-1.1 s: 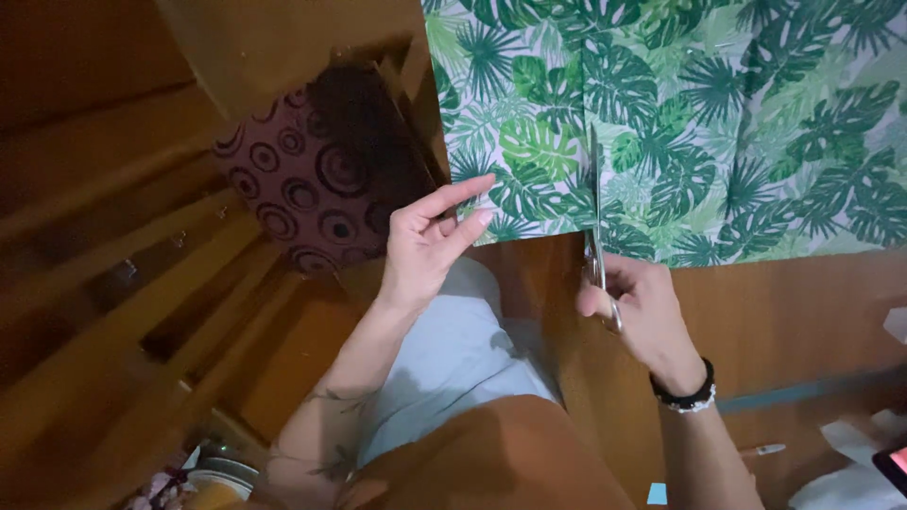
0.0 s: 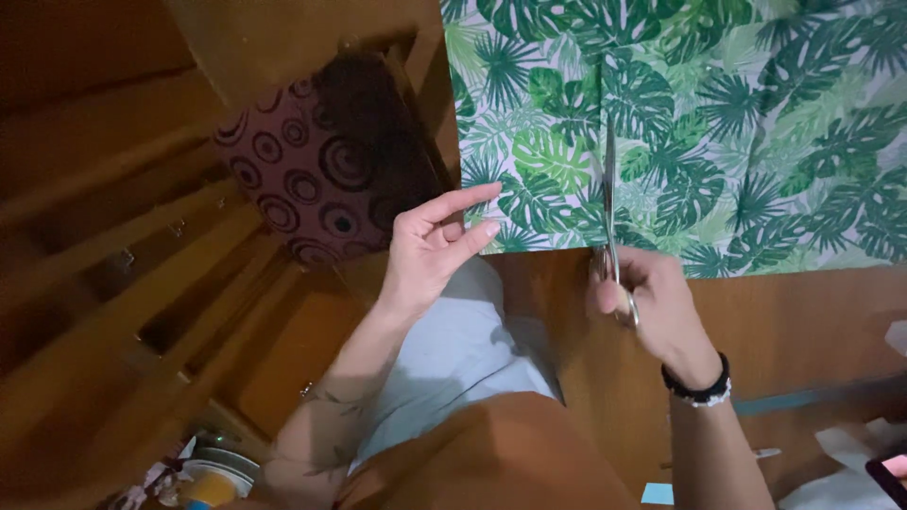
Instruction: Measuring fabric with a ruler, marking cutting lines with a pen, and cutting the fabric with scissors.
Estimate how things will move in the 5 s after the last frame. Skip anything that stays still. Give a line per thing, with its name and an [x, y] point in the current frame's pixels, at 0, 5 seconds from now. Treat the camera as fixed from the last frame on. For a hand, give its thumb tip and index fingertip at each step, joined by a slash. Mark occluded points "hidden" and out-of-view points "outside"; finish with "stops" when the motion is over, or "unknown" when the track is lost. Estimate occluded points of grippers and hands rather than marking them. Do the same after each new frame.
metal scissors: [612, 241] [611, 217]
large leaf-print fabric piece: [694, 142] [798, 105]
left hand: [498, 231]/[493, 190] [757, 43]/[767, 15]
right hand: [579, 293]/[604, 294] [576, 256]/[619, 284]

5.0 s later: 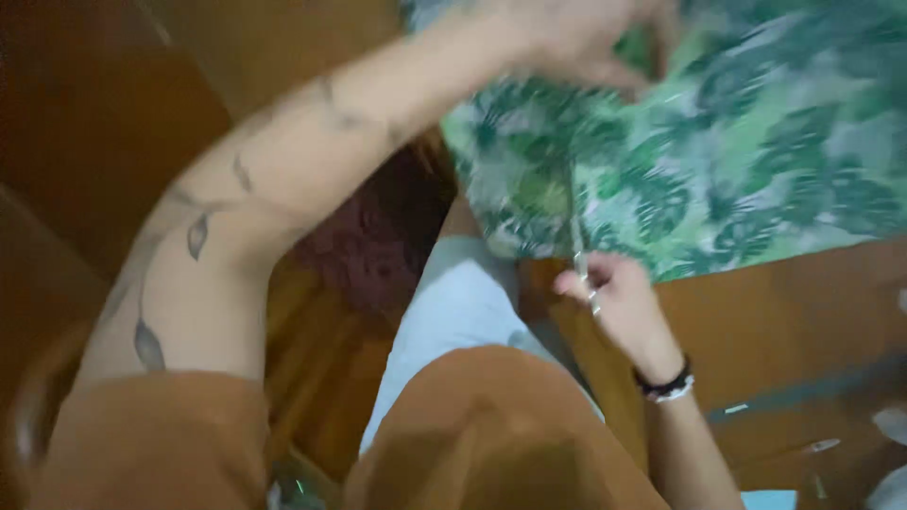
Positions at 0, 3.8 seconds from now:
metal scissors: [580, 244] [485, 143]
right hand: [556, 279]/[596, 297] [434, 144]/[436, 164]

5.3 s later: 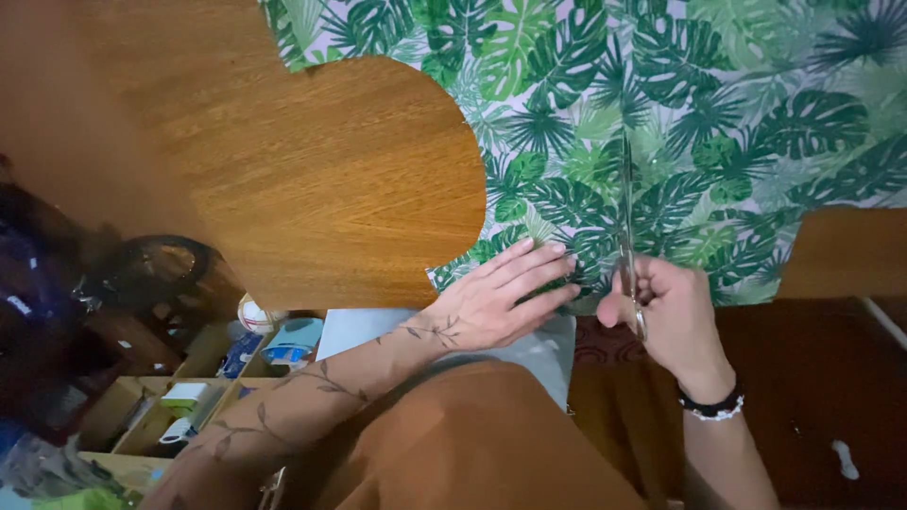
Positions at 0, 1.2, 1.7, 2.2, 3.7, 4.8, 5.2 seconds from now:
metal scissors: [628, 248] [639, 199] [632, 182] [637, 163] [646, 79] [663, 35] outside
left hand: [556, 310]/[578, 287] [547, 312]/[574, 290] [548, 313]/[572, 290] [567, 101]/[524, 0] [570, 116]/[508, 17] stops
right hand: [587, 304]/[620, 310] [591, 261]/[621, 273] [593, 238]/[610, 259] [596, 237]/[620, 240] [602, 158]/[624, 172] [604, 122]/[634, 146] [601, 68]/[624, 113]

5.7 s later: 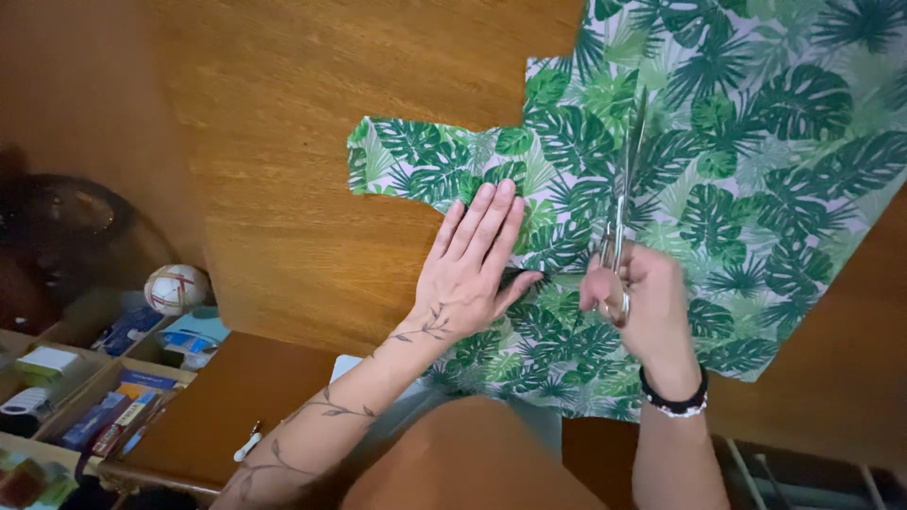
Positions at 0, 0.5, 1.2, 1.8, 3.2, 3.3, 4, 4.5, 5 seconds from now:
metal scissors: [622, 213] [631, 165] [646, 116] [655, 82] [815, 276] [738, 292] [644, 338] [716, 276] [712, 296]
leaf-print offcut with curved notch: hidden hidden hidden hidden [354, 329] [354, 329] [341, 371] outside [385, 206]
left hand: [546, 269]/[523, 202] [546, 269]/[526, 201] [546, 267]/[526, 199] [545, 269]/[523, 200] [370, 295]/[334, 265] [317, 302]/[284, 272] [361, 278]/[357, 247] outside [287, 152]/[284, 123]
right hand: [574, 261]/[583, 289] [590, 204]/[589, 232] [596, 161]/[601, 197] [600, 129]/[607, 175] [721, 291]/[761, 302] [657, 307]/[686, 319] [578, 368]/[596, 377] [682, 336]/[691, 334] [664, 359]/[688, 355]

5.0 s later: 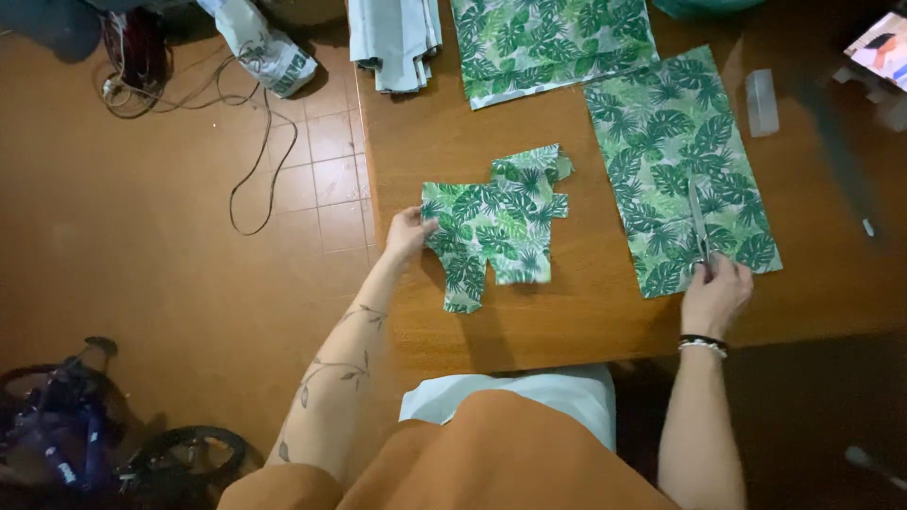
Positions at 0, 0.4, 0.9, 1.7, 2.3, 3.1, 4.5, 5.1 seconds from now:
leaf-print offcut with curved notch: [496, 227] [507, 242] [659, 131] outside [658, 134] [635, 185] [534, 258] [534, 258]
pointed leaf-print fabric scrap: hidden outside outside outside outside outside [532, 196] [532, 196]
left hand: [441, 224]/[435, 216] [511, 225]/[514, 214] [664, 163]/[668, 152] outside outside outside [572, 111]/[554, 100] outside
right hand: [694, 267]/[704, 255] [510, 269]/[510, 232] [713, 107]/[724, 62] outside [715, 91]/[704, 67] [681, 137]/[663, 131] outside outside

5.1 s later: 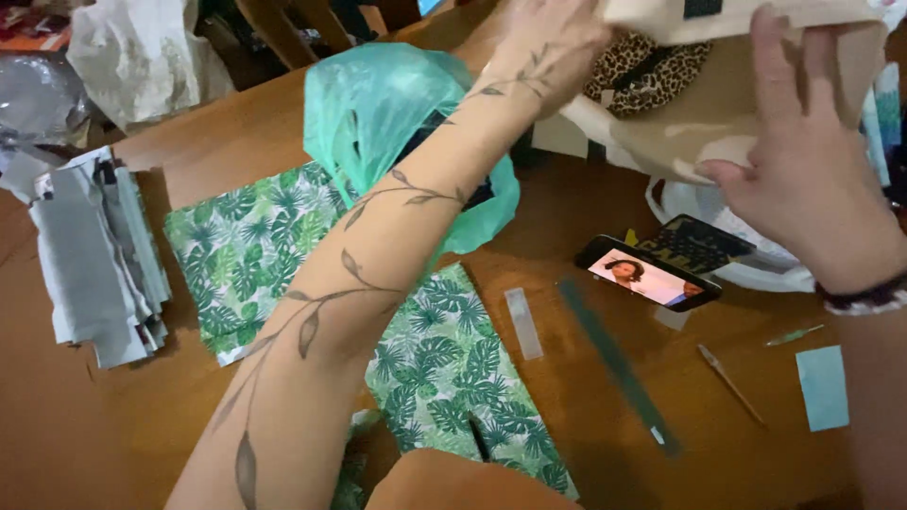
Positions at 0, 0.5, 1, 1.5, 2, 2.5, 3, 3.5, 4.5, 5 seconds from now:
cream tote bag with black handles: [723, 85] [722, 92] [677, 40] [640, 94] [640, 94] [640, 94] [640, 94] hidden hidden hidden
grey plastic bag: hidden hidden [566, 102] [437, 492] outside outside outside outside outside outside
right hand: [701, 166]/[758, 10] [579, 56]/[579, 31] [604, 151]/[578, 129] [485, 488]/[483, 422] outside outside outside outside outside outside

